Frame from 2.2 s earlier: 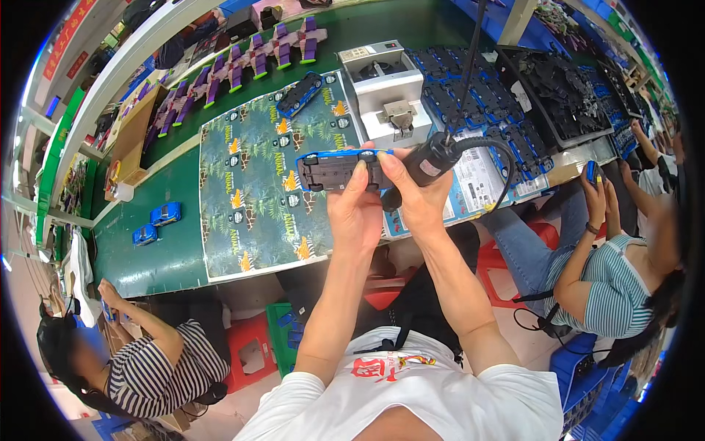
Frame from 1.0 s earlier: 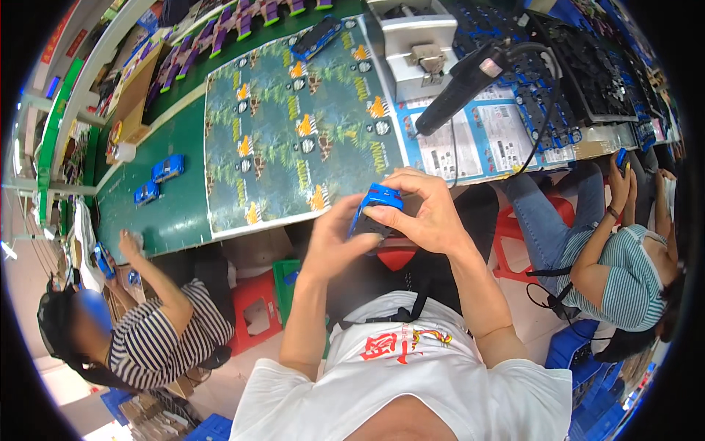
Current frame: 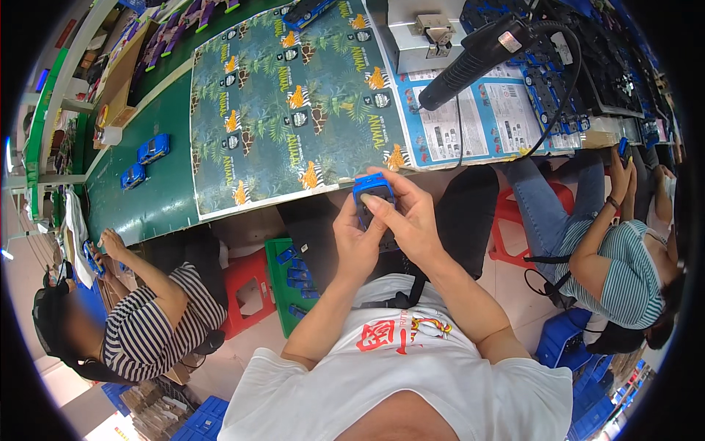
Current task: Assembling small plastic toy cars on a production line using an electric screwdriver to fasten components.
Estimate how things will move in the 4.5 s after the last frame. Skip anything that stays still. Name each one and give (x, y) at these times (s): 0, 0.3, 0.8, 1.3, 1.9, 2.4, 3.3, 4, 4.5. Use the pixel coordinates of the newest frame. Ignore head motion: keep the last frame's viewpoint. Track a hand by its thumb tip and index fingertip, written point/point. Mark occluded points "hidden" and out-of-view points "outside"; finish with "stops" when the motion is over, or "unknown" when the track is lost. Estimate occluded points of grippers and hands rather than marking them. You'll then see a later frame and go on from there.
blue toy car with black underside: (374, 204) (375, 207) (379, 212) (385, 222) (384, 214) (387, 214) (391, 211) (390, 207) (380, 212)
left hand: (387, 212)/(377, 188) (389, 222)/(378, 198) (392, 222)/(383, 199) (394, 222)/(386, 201) (398, 211)/(392, 193) (400, 211)/(391, 192) (402, 205)/(395, 190) (401, 202)/(398, 190) (391, 204)/(389, 192)
right hand: (371, 200)/(367, 178) (368, 205)/(367, 187) (372, 204)/(371, 196) (388, 200)/(379, 194) (394, 193)/(391, 184) (398, 208)/(417, 164) (419, 208)/(414, 192) (488, 139)/(499, 116) (504, 27)/(473, 13)

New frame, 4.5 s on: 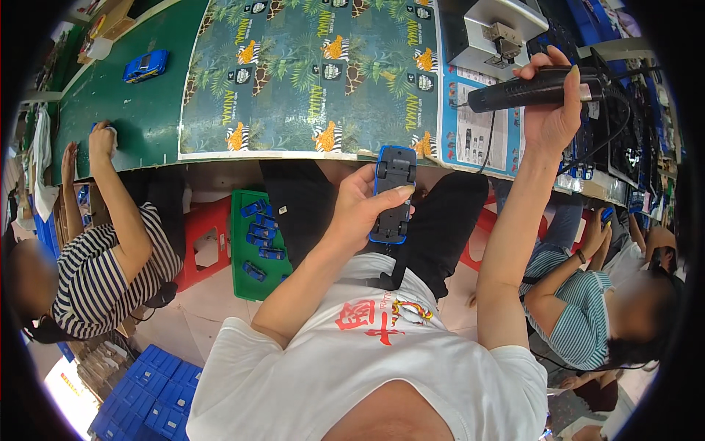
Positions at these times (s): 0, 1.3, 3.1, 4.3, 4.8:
blue toy car with black underside: (392, 195) (409, 198) (429, 160) (413, 216) (418, 228)
black electric screwdriver: (534, 90) (539, 111) (535, 92) stops
left hand: (408, 191)/(405, 177) (425, 193)/(421, 180) (443, 177)/(421, 145) (427, 223)/(440, 207) (428, 235)/(438, 226)
right hand: (576, 77)/(550, 48) (528, 93)/(520, 86) (434, 163)/(452, 146) (442, 228)/(438, 173) (445, 249)/(442, 200)

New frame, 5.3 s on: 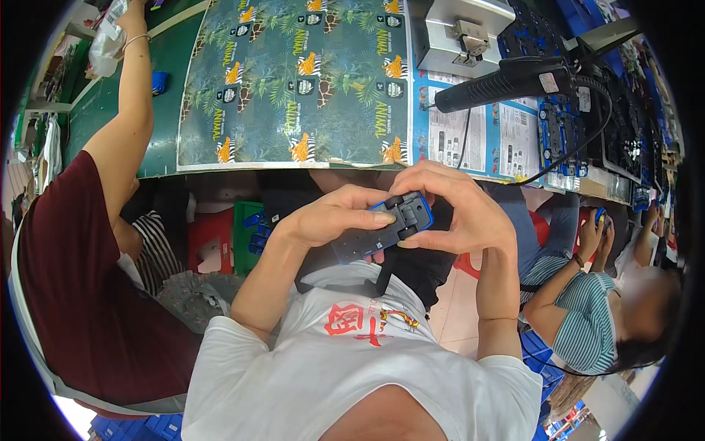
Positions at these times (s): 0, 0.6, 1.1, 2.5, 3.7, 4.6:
blue toy car with black underside: (386, 226) (383, 220) (384, 203) (381, 182) (383, 161) (386, 169)
black electric screwdriver: (503, 85) (503, 85) (503, 85) (507, 82) (559, 66) (549, 34)
left hand: (389, 222)/(406, 217) (389, 229)/(404, 207) (393, 210)/(399, 181) (390, 159)/(395, 152) (396, 131)/(395, 114) (403, 137)/(399, 122)
right hand: (411, 244)/(401, 197) (413, 239)/(398, 193) (404, 201)/(405, 163) (528, 90)/(545, 66) (580, 29)/(563, 26) outside/(537, 1)

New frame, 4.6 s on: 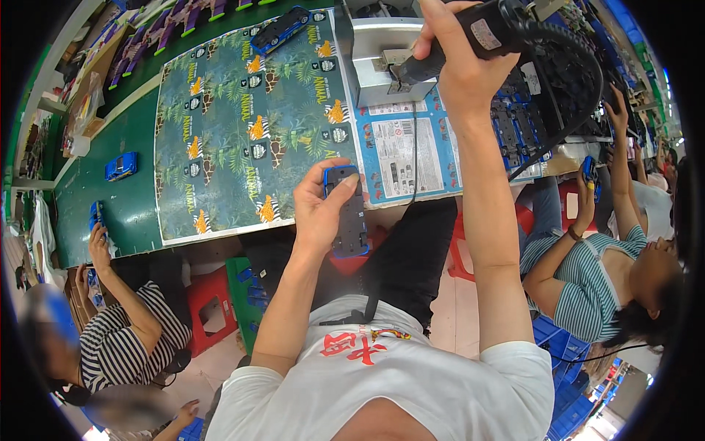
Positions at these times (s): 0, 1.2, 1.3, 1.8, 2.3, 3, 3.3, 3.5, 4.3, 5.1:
blue toy car with black underside: (346, 211) (311, 217) (308, 214) (314, 212) (327, 233) (246, 234) (180, 189) (151, 204) (94, 190) (73, 188)
black electric screwdriver: (460, 42) (417, 169) (409, 170) (413, 172) (422, 174) (469, 170) (442, 174) (427, 175) (428, 187) (471, 209)
left hand: (354, 179)/(349, 164) (363, 180)/(357, 166) (365, 183)/(360, 168) (364, 183)/(359, 169) (359, 182)/(356, 165) (310, 185)/(290, 126) (255, 167)/(261, 121) (241, 176)/(209, 142) (160, 176)/(136, 164) (171, 148)/(159, 136)
right hand: outside/(439, 13) (358, 177)/(375, 156) (354, 191)/(372, 163) (371, 200)/(378, 163) (361, 205)/(372, 170) (488, 171)/(471, 143) (454, 171)/(451, 152) (438, 167)/(428, 150) (433, 180)/(430, 160) (471, 219)/(470, 186)

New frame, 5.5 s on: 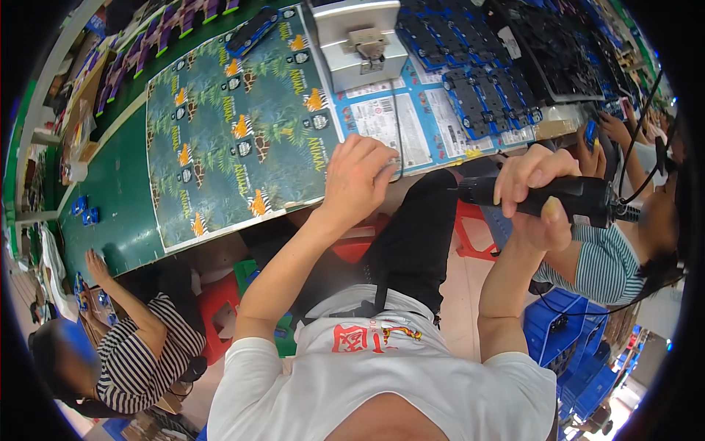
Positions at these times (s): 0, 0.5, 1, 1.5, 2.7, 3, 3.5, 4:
black electric screwdriver: (538, 196) (538, 180) (548, 182) (560, 204) (416, 129) (418, 120) (414, 110) (408, 107)
blue toy car with black underside: (465, 105) (465, 105) (465, 105) (465, 104) (338, 156) (354, 141) (352, 164) (339, 168)
left hand: (390, 168)/(392, 156) (430, 158)/(427, 151) outside (465, 94)/(432, 90) (374, 154)/(355, 128) (376, 149)/(359, 112) (374, 144)/(365, 119) (355, 146)/(353, 130)
right hand: (546, 214)/(539, 177) (537, 193)/(528, 164) (545, 199)/(536, 170) (552, 227)/(541, 193) (353, 151)/(406, 63) (349, 143)/(401, 63) (354, 124)/(371, 89) (365, 91)/(373, 90)

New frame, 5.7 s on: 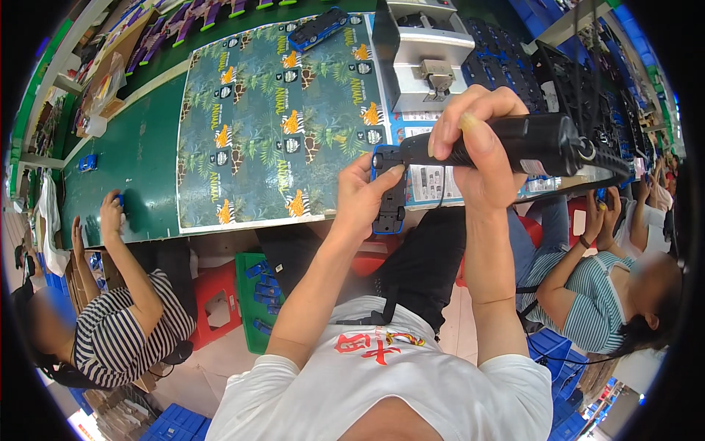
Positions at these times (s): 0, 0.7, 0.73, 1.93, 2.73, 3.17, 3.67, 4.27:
black electric screwdriver: (493, 147) (455, 171) (461, 174) (506, 65) (425, 171) (380, 186) (388, 182) (488, 186)
blue toy car with black underside: (388, 191) (397, 196) (397, 194) (323, 171) (327, 163) (339, 161) (342, 154) (309, 122)
left hand: (401, 168)/(401, 158) (412, 176)/(412, 161) (413, 176)/(413, 161) (325, 167)/(325, 143) (341, 166)/(322, 134) (356, 163)/(340, 136) (359, 151)/(347, 130) (338, 157)/(308, 104)
right hand: (459, 127)/(464, 127) (461, 200)/(460, 166) (461, 205)/(461, 168) (494, 30)/(496, 38) (438, 150)/(414, 147) (386, 192)/(391, 174) (395, 192)/(393, 165) (511, 191)/(497, 160)

